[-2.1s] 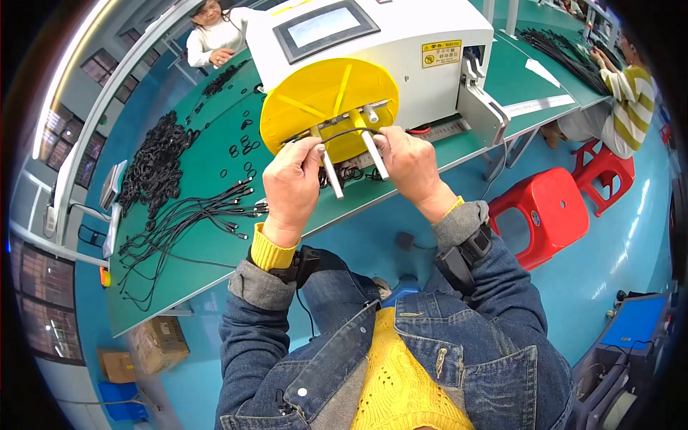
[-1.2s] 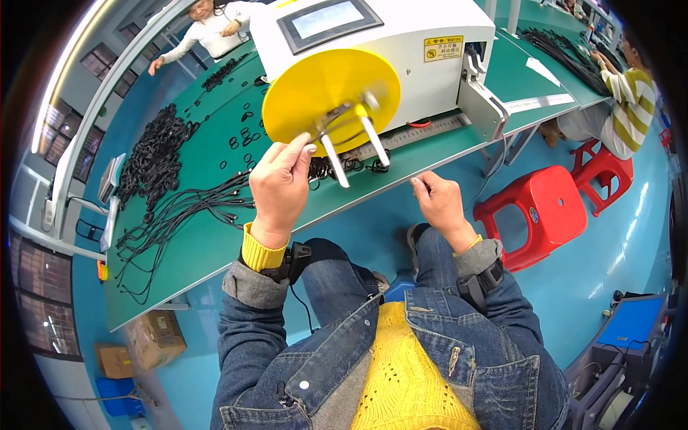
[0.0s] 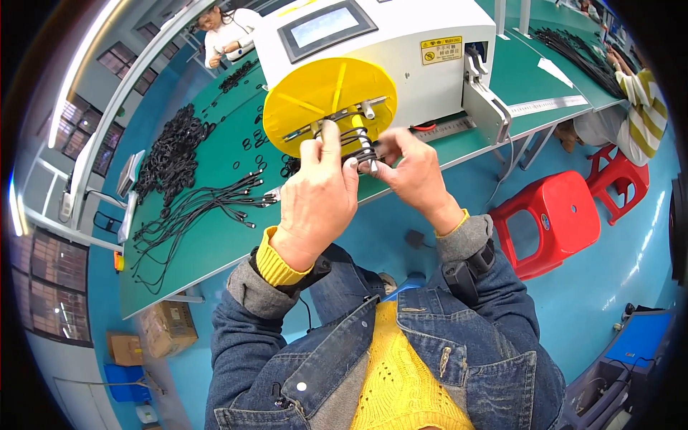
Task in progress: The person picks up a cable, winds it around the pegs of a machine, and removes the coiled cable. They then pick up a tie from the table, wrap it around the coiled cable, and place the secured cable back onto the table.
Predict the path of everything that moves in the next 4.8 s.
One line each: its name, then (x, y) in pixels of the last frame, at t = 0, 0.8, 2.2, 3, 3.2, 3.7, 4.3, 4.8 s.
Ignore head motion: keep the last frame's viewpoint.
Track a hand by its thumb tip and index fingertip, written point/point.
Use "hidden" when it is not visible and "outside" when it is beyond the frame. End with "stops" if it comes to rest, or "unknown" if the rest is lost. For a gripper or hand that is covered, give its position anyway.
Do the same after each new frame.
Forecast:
black cable: (355, 148) (357, 152) (379, 256) (375, 259) (377, 273) (360, 236) (353, 170) (356, 166)
left hand: (353, 166)/(326, 124) (352, 162)/(344, 149) (394, 260)/(385, 273) (384, 275)/(377, 282) (388, 292)/(384, 296) (378, 246)/(374, 252) (369, 167)/(371, 171) (373, 167)/(372, 168)
right hand: (367, 167)/(378, 150) (353, 165)/(370, 132) (380, 249)/(383, 238) (376, 258)/(374, 251) (384, 268)/(384, 262) (375, 219)/(369, 207) (371, 168)/(368, 164) (411, 134)/(409, 135)

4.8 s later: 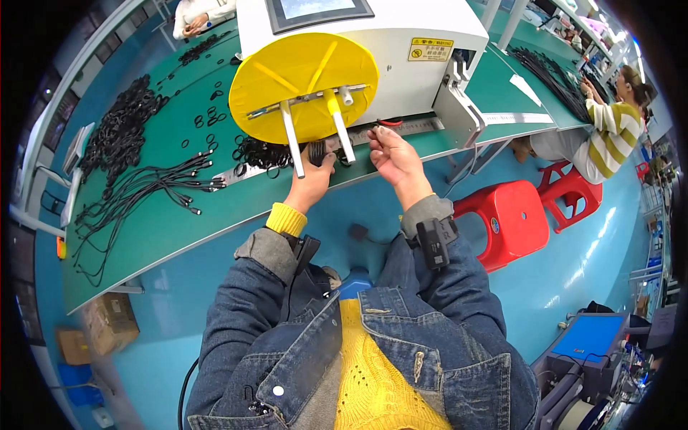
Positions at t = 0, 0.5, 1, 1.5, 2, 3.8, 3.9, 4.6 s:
black cable: (316, 154) (306, 220) (299, 237) (322, 252) (302, 247) (276, 254) (180, 207) (146, 136)
black elastic tie: (373, 131) (333, 217) (328, 251) (331, 242) (317, 246) hidden hidden hidden
left hand: (333, 157)/(332, 158) (334, 224)/(333, 220) (328, 242)/(325, 246) (346, 267)/(342, 266) (328, 263)/(332, 258) (300, 261)/(306, 268) (205, 186)/(215, 193) (161, 189)/(162, 178)
right hand: (380, 127)/(377, 128) (341, 217)/(337, 221) (344, 259)/(333, 256) (338, 262)/(319, 230) (344, 241)/(327, 214) (318, 246)/(330, 261) (324, 239)/(334, 255) (339, 263)/(343, 265)

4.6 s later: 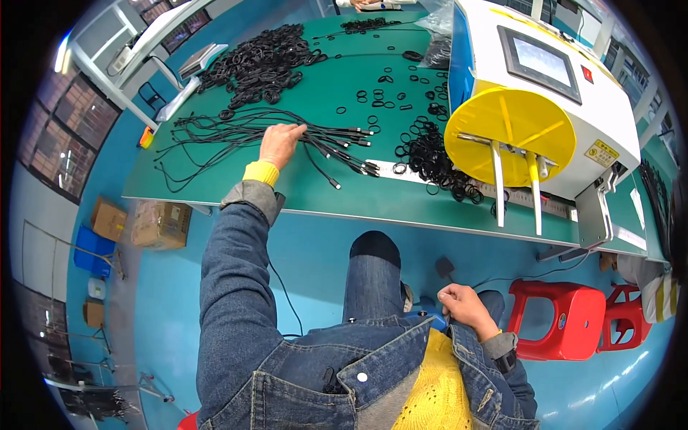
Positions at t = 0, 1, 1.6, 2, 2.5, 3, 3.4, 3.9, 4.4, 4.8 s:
black cable: (301, 133) (508, 267) (514, 150) (501, 155) (514, 184) (520, 201) (516, 198) (517, 199) (503, 261) (451, 302)
left hand: (299, 140)/(305, 130) (495, 271)/(517, 261) (506, 159)/(508, 152) (478, 169)/(481, 161) (483, 198)/(489, 179) (505, 206)/(515, 181) (514, 208)/(511, 162) (509, 203)/(509, 166) (496, 272)/(489, 256) (480, 275)/(476, 289)
right hand: (441, 297)/(441, 299) (555, 276)/(572, 266) (529, 175)/(533, 183) (520, 236)/(520, 237) (494, 276)/(495, 275) (500, 264)/(499, 263) (508, 217)/(529, 195) (497, 224)/(525, 174) (496, 262)/(510, 249) (460, 284)/(469, 279)

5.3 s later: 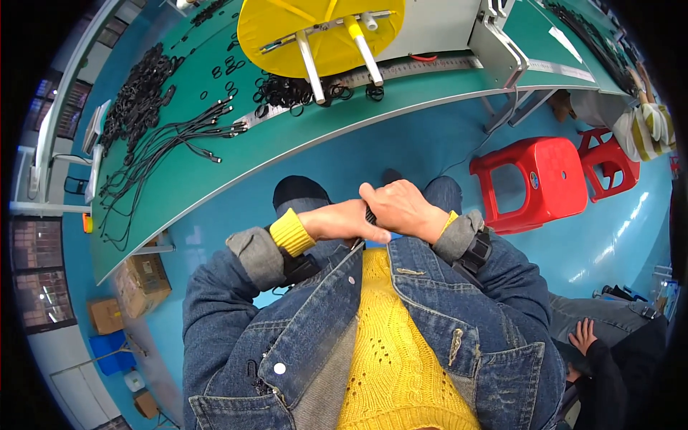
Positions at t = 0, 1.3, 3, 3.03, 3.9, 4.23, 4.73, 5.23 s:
black cable: (371, 215) (322, 199) (333, 174) (325, 176) (310, 193) (331, 183) (191, 224) (169, 280)
left hand: (387, 235)/(382, 233) (341, 204)/(337, 211) (345, 187)/(337, 180) (338, 188)/(330, 181) (326, 222)/(313, 204) (353, 196)/(335, 168) (227, 201)/(214, 198) (189, 263)/(179, 256)
right hand: (377, 209)/(378, 196) (397, 86)/(393, 79) (350, 163)/(339, 128) (342, 166)/(332, 129) (315, 224)/(276, 197) (335, 200)/(323, 179) outside outside

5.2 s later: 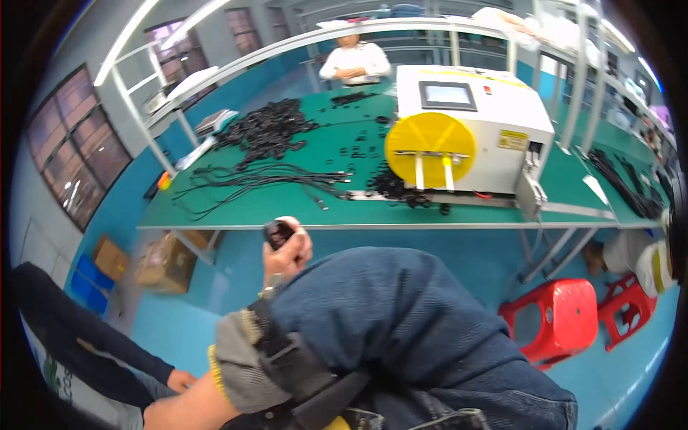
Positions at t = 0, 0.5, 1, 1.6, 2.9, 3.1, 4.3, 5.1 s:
black cable: (278, 233) (356, 199) (381, 183) (398, 212) hidden hidden (410, 270) (337, 211)
black elastic tie: hidden hidden (426, 190) (423, 212) hidden hidden hidden hidden
left hand: (303, 232)/(297, 226) (381, 209)/(373, 201) (377, 163)/(398, 180) (390, 185)/(419, 201) (397, 276)/(400, 266) (410, 277)/(411, 274) (411, 291)/(420, 277) (349, 216)/(348, 219)
right hand: outside outside (488, 182)/(466, 183) (451, 212)/(445, 210) (386, 253)/(402, 253) (395, 253)/(408, 256) (396, 268)/(409, 266) (407, 285)/(409, 295)

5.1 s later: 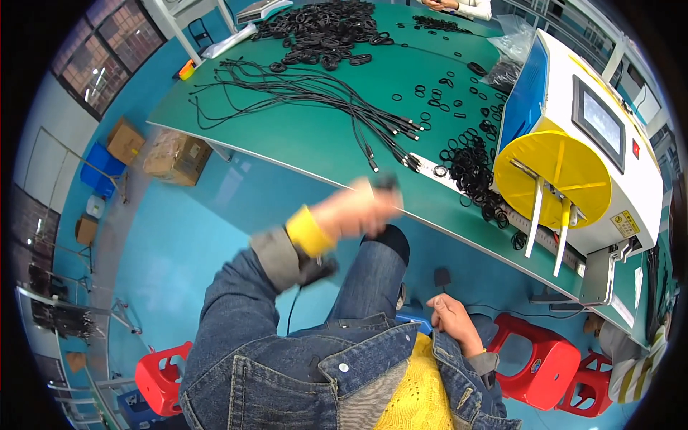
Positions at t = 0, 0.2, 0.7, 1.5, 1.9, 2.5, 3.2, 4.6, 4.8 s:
black cable: (385, 188) (318, 56) hidden hidden hidden hidden hidden hidden hidden
black cable: hidden hidden (337, 107) hidden hidden (441, 185) (506, 246) (546, 194) (538, 196)
left hand: (399, 203)/(397, 203) (330, 67)/(334, 59) (336, 125)/(342, 116) (316, 104)/(319, 97) (318, 52)/(327, 41) (401, 156)/(422, 149) (488, 235)/(492, 236) (525, 192)/(526, 186) (520, 197)/(521, 190)
right hand: (433, 302)/(430, 309) (428, 306)/(427, 311) (434, 310)/(435, 311) (412, 295)/(415, 297) (413, 299)/(416, 297) (528, 293)/(561, 281) (550, 282)/(567, 271) (550, 245)/(550, 245) (540, 272)/(539, 271)

